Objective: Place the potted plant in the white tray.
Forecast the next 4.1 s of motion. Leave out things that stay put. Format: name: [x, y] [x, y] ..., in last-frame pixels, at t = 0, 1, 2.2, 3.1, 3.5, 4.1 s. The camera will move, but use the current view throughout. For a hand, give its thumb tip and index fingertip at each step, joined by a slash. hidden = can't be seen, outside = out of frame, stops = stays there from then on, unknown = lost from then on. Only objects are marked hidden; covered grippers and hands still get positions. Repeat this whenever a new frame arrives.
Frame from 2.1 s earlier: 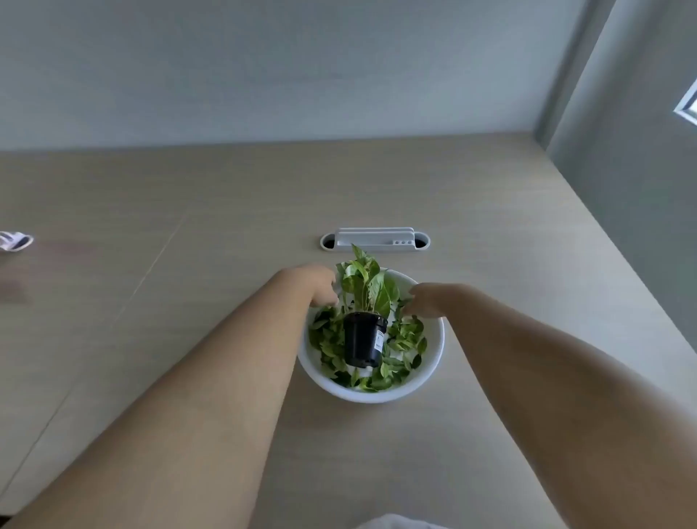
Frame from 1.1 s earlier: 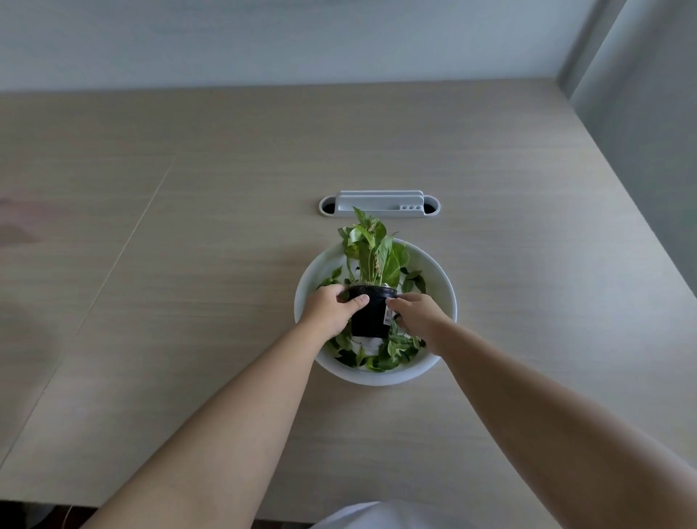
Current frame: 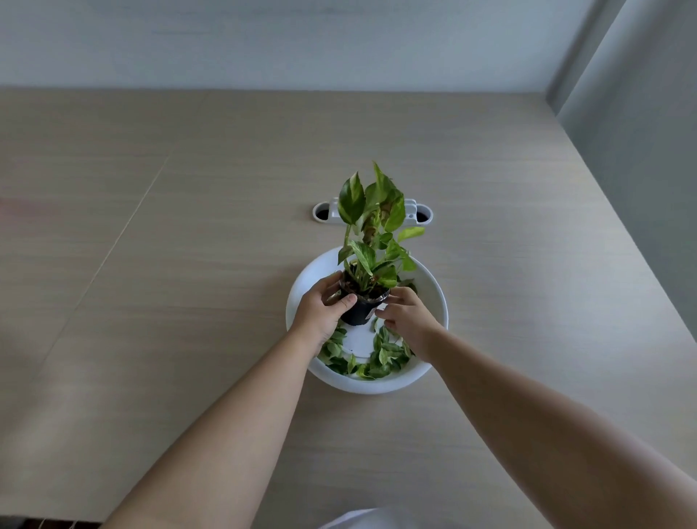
bunch of loose green leaves: hidden hidden hidden [336, 356] [345, 359] [344, 342]
left hand: [355, 298]/[342, 275] [358, 301]/[351, 280] [353, 342]/[354, 312] [329, 331]/[329, 318] [351, 376]/[347, 333] [340, 349]/[349, 334]
right hand: [380, 313]/[380, 294] [390, 308]/[389, 287] [368, 323]/[390, 285] [376, 328]/[396, 291] [363, 369]/[374, 340] [384, 354]/[372, 341]

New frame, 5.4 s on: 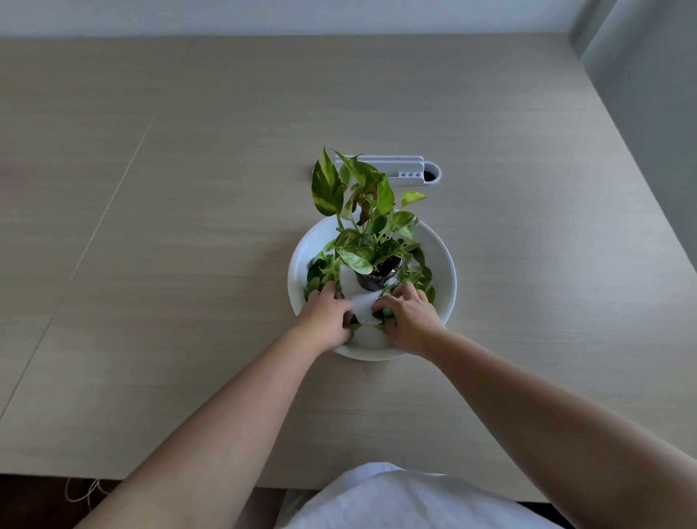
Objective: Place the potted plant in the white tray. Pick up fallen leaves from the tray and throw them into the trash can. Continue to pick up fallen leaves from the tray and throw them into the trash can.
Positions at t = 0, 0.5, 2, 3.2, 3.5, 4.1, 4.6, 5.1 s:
bunch of loose green leaves: [352, 322] [351, 320] [494, 368] outside outside hidden hidden hidden
bunch of loose green leaves: [383, 316] [379, 321] [551, 423] outside outside hidden hidden hidden
left hand: [351, 330]/[348, 318] [351, 333]/[349, 307] [498, 372]/[492, 361] outside outside [635, 508]/[651, 511] [404, 340]/[411, 336] [343, 322]/[360, 296]
right hand: [390, 323]/[373, 306] [374, 337]/[374, 306] [553, 410]/[560, 403] outside outside outside [495, 366]/[486, 351] [393, 328]/[384, 305]

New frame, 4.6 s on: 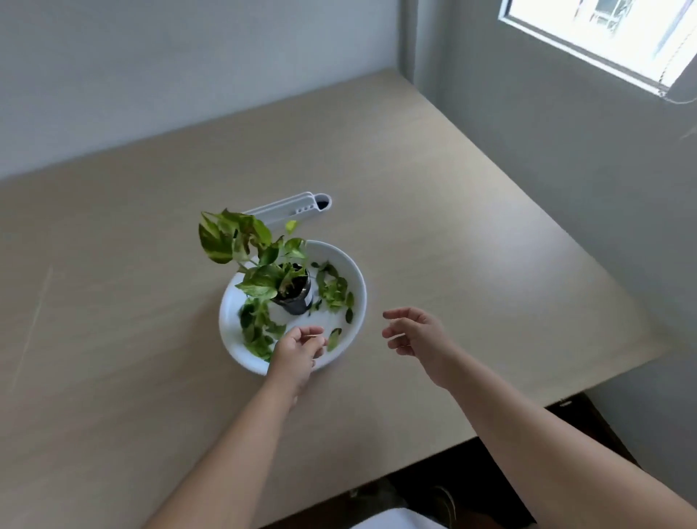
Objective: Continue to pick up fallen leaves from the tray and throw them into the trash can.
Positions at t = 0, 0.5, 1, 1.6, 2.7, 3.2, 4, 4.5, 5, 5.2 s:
bunch of loose green leaves: [260, 338] [260, 338] [271, 352] [268, 353] [274, 348] [275, 350] [278, 352] [274, 352] [266, 333] [266, 327]
small bunch of green leaves: hidden hidden hidden [298, 346] [298, 346] [298, 347] [294, 352] [294, 350] [305, 327] [314, 314]
left hand: [321, 339]/[325, 333] [275, 349]/[285, 321] [274, 349]/[273, 322] [267, 338]/[266, 338] [282, 357]/[277, 337] [282, 358]/[283, 344] [283, 361]/[267, 331] [257, 352]/[267, 345] [269, 336]/[264, 332] [275, 331]/[261, 328]
right hand: [394, 328]/[384, 320] [317, 336]/[307, 320] [309, 319]/[305, 319] [318, 327]/[314, 331] [322, 323]/[322, 325] [323, 336]/[313, 337] [296, 352]/[303, 338] [304, 349]/[299, 344] [309, 335]/[304, 335] [317, 318]/[317, 315]

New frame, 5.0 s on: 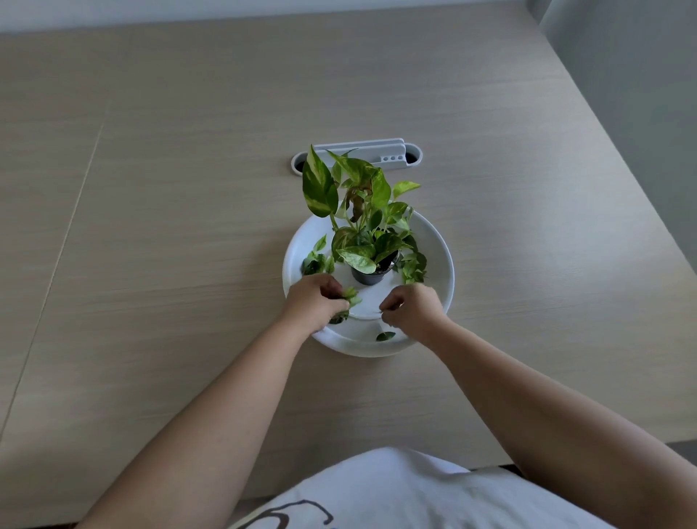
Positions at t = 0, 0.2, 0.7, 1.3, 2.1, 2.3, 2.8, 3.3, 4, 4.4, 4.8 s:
bunch of loose green leaves: [346, 300] [353, 296] [504, 339] outside [654, 512] hidden hidden hidden hidden hidden hidden
small bunch of green leaves: [392, 305] [414, 298] [577, 366] outside [672, 517] hidden hidden hidden hidden hidden hidden
small bunch of green leaves: hidden hidden [334, 318] [334, 318] [334, 318] [334, 318] [334, 318] hidden hidden [344, 319] [354, 326]
bunch of loose green leaves: hidden hidden [411, 271] [411, 271] [411, 271] [411, 271] [411, 271] [411, 271] [410, 276] [396, 327] [390, 333]
left hand: [347, 303]/[342, 297] [359, 301]/[347, 295] [507, 346]/[501, 333] outside [673, 484]/[640, 473] [694, 498]/[680, 489] [603, 423]/[616, 424] [386, 320]/[391, 314] [343, 321]/[351, 321] [352, 316]/[342, 302] [387, 320]/[341, 299]
right hand: [389, 313]/[382, 310] [409, 300]/[411, 297] [567, 364]/[578, 358] outside outside/[678, 515] outside/[692, 507] [650, 408]/[639, 396] [463, 322]/[445, 320] [413, 306]/[407, 292] [411, 296]/[401, 281] [410, 321]/[390, 319]

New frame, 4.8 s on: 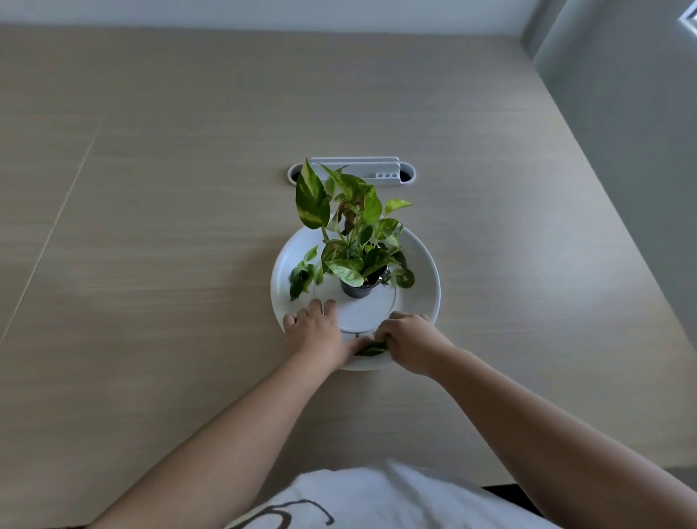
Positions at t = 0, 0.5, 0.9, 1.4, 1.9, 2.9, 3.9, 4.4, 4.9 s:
small bunch of green leaves: [339, 338] [350, 347] [343, 343] [343, 342] [345, 348] [490, 375] outside hidden hidden
bunch of loose green leaves: [375, 347] [369, 347] [369, 346] [378, 340] [376, 338] [522, 371] outside hidden hidden
left hand: [372, 333]/[328, 310] [350, 332]/[335, 325] [350, 342]/[335, 329] [336, 345]/[334, 326] [332, 345]/[341, 341] [483, 378]/[478, 364] outside/[649, 525] [649, 523]/[654, 522] [547, 419]/[552, 414]
right hand: [394, 336]/[375, 333] [378, 329]/[384, 326] [378, 338]/[383, 326] [378, 344]/[383, 330] [382, 339]/[376, 340] [514, 367]/[527, 366] outside outside [669, 454]/[652, 425]

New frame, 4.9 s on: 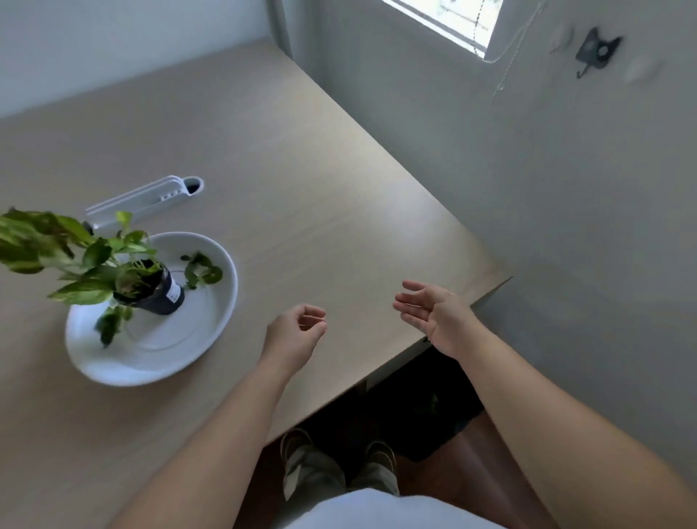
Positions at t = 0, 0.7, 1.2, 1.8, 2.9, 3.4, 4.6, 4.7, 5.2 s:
round white tray: [153, 309] [156, 319] [129, 305] [112, 312] stops
small bunch of dark green leaves: [210, 274] [210, 274] [210, 274] [210, 274] [159, 358] hidden [133, 363] [139, 362] hidden
small bunch of dark green leaves: [194, 267] [194, 267] [194, 267] [194, 267] [170, 346] [180, 340] [180, 319] [179, 318] [190, 308]
left hand: [325, 324]/[327, 318] [172, 381]/[189, 355] [76, 380]/[103, 357] [108, 367]/[127, 341] [124, 355]/[136, 353] [137, 353]/[119, 358] [105, 366]/[109, 358] [119, 371]/[125, 358] [129, 354]/[125, 353]
right hand: [416, 300]/[403, 286] [237, 297]/[211, 283] [200, 343]/[176, 338] [168, 313]/[161, 303] [159, 339]/[134, 350] [156, 324]/[158, 317] [157, 319]/[151, 316] [158, 318]/[150, 313] [167, 315]/[166, 306]

